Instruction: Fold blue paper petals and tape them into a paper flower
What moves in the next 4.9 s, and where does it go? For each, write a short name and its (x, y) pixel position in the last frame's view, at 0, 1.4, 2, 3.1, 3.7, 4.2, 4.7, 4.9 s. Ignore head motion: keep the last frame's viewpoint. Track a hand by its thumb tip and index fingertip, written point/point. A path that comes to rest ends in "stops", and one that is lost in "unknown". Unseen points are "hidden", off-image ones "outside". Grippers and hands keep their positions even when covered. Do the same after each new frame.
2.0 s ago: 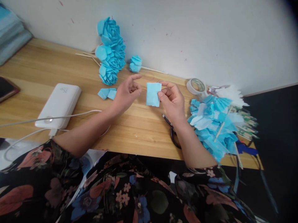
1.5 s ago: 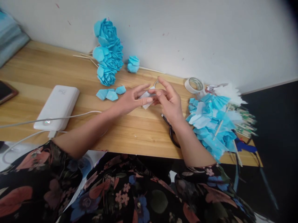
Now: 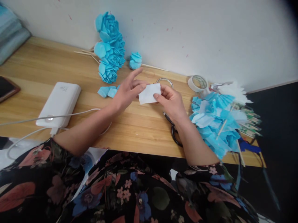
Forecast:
blue and white paper piece: (149, 94) (146, 88) (147, 89) (151, 84) (145, 83) (147, 86) stops
left hand: (147, 85)/(145, 71) (149, 91)/(150, 94) (153, 96)/(150, 96) (153, 87)/(150, 88) (150, 87)/(143, 93) (152, 92)/(144, 97) (153, 94)/(148, 99) (152, 95)/(147, 99)
right hand: (152, 96)/(151, 87) (152, 95)/(153, 93) (154, 93)/(155, 96) (153, 93)/(155, 79) (154, 97)/(151, 89) (150, 97)/(150, 97) (152, 94)/(154, 95) (151, 94)/(154, 92)

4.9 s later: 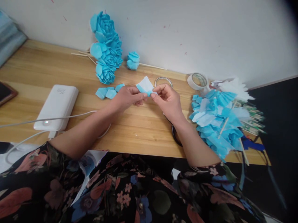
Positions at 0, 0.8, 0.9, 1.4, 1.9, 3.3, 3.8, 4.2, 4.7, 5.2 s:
blue and white paper piece: (145, 86) (148, 91) (149, 90) (150, 94) (153, 95) (149, 96) (146, 97) (146, 97) (145, 99) (148, 92)
left hand: (150, 95)/(145, 100) (147, 96)/(143, 98) (147, 95)/(144, 95) (146, 99)/(143, 101) (148, 99)/(145, 100) (146, 94)/(143, 98) (146, 92)/(143, 97) (146, 90)/(143, 97) (146, 91)/(141, 98) (145, 88)/(141, 94)
right hand: (149, 94)/(153, 92) (147, 98)/(146, 89) (148, 97)/(147, 89) (150, 94)/(151, 81) (150, 92)/(153, 91) (153, 91)/(154, 82) (151, 95)/(150, 96) (151, 97)/(149, 97) (152, 98)/(148, 99) (152, 90)/(150, 95)

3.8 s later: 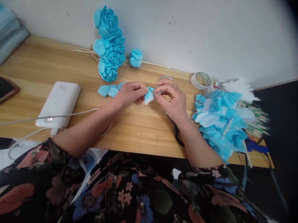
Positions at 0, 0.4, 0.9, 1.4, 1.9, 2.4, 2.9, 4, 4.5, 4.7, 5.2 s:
blue and white paper piece: (149, 95) (149, 96) (148, 98) (151, 91) (154, 93) stops
left hand: (149, 90)/(146, 96) (149, 89)/(145, 95) (149, 90)/(144, 96) (148, 86)/(144, 92) (150, 89)/(145, 94) (154, 84)/(146, 93) (149, 90)/(144, 97) (152, 93)/(147, 95) (153, 89)/(146, 96) (152, 89)/(146, 96) (150, 81)/(148, 91)
right hand: (154, 94)/(153, 94) (154, 96)/(151, 96) (154, 97)/(150, 97) (156, 88)/(153, 94) (148, 97)/(152, 100) (152, 97)/(156, 100) (149, 97)/(155, 101) (153, 94)/(156, 100) (152, 95)/(157, 102) (151, 94)/(157, 101) (152, 93)/(159, 99)

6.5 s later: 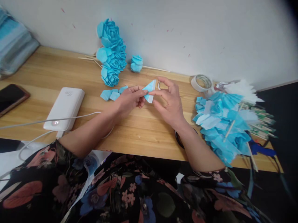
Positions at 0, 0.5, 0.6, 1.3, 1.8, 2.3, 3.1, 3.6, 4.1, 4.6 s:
left hand: (149, 91)/(144, 95) (152, 94)/(146, 96) (153, 93)/(146, 96) (153, 94)/(146, 97) (152, 96)/(147, 97) (149, 96)/(146, 98) (154, 98)/(150, 99) (151, 92)/(147, 95) (149, 93)/(144, 96) (152, 87)/(149, 96)
right hand: (151, 99)/(148, 97) (151, 98)/(152, 100) (151, 98)/(153, 100) (150, 97)/(156, 98) (151, 98)/(155, 99) (150, 98)/(154, 100) (152, 99)/(158, 102) (153, 97)/(159, 100) (151, 98)/(154, 101) (153, 98)/(158, 101)

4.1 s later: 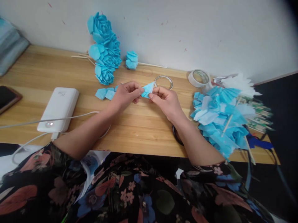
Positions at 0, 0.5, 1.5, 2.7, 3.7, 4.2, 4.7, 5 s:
left hand: (145, 91)/(140, 94) (147, 83)/(145, 93) (148, 96)/(144, 97) (146, 97)/(144, 97) (149, 94)/(145, 97) stops
right hand: (147, 96)/(150, 98) (150, 95)/(155, 99) (147, 96)/(153, 99) (153, 94)/(148, 95) (154, 93)/(148, 96) (155, 94)/(149, 96) (150, 96)/(150, 96) (147, 95)/(149, 86)

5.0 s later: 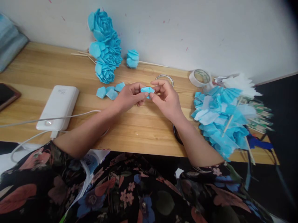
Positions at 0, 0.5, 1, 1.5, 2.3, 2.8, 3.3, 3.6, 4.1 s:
blue and white paper piece: (148, 92) (150, 91) (147, 92) (150, 90) (149, 84) (154, 90) (152, 92) (148, 92) (147, 96)
left hand: (150, 95)/(146, 95) (151, 92)/(148, 94) (149, 89)/(144, 94) (148, 78)/(148, 92) (146, 93)/(144, 94) (148, 99)/(146, 95) (149, 89)/(146, 92) (145, 89)/(141, 94) (147, 90)/(143, 94)
right hand: (148, 94)/(150, 85) (150, 92)/(153, 81) (147, 94)/(148, 83) (150, 92)/(152, 78) (152, 91)/(153, 78) (156, 87)/(156, 81) (154, 89)/(155, 83) (153, 90)/(150, 86) (152, 93)/(149, 92)

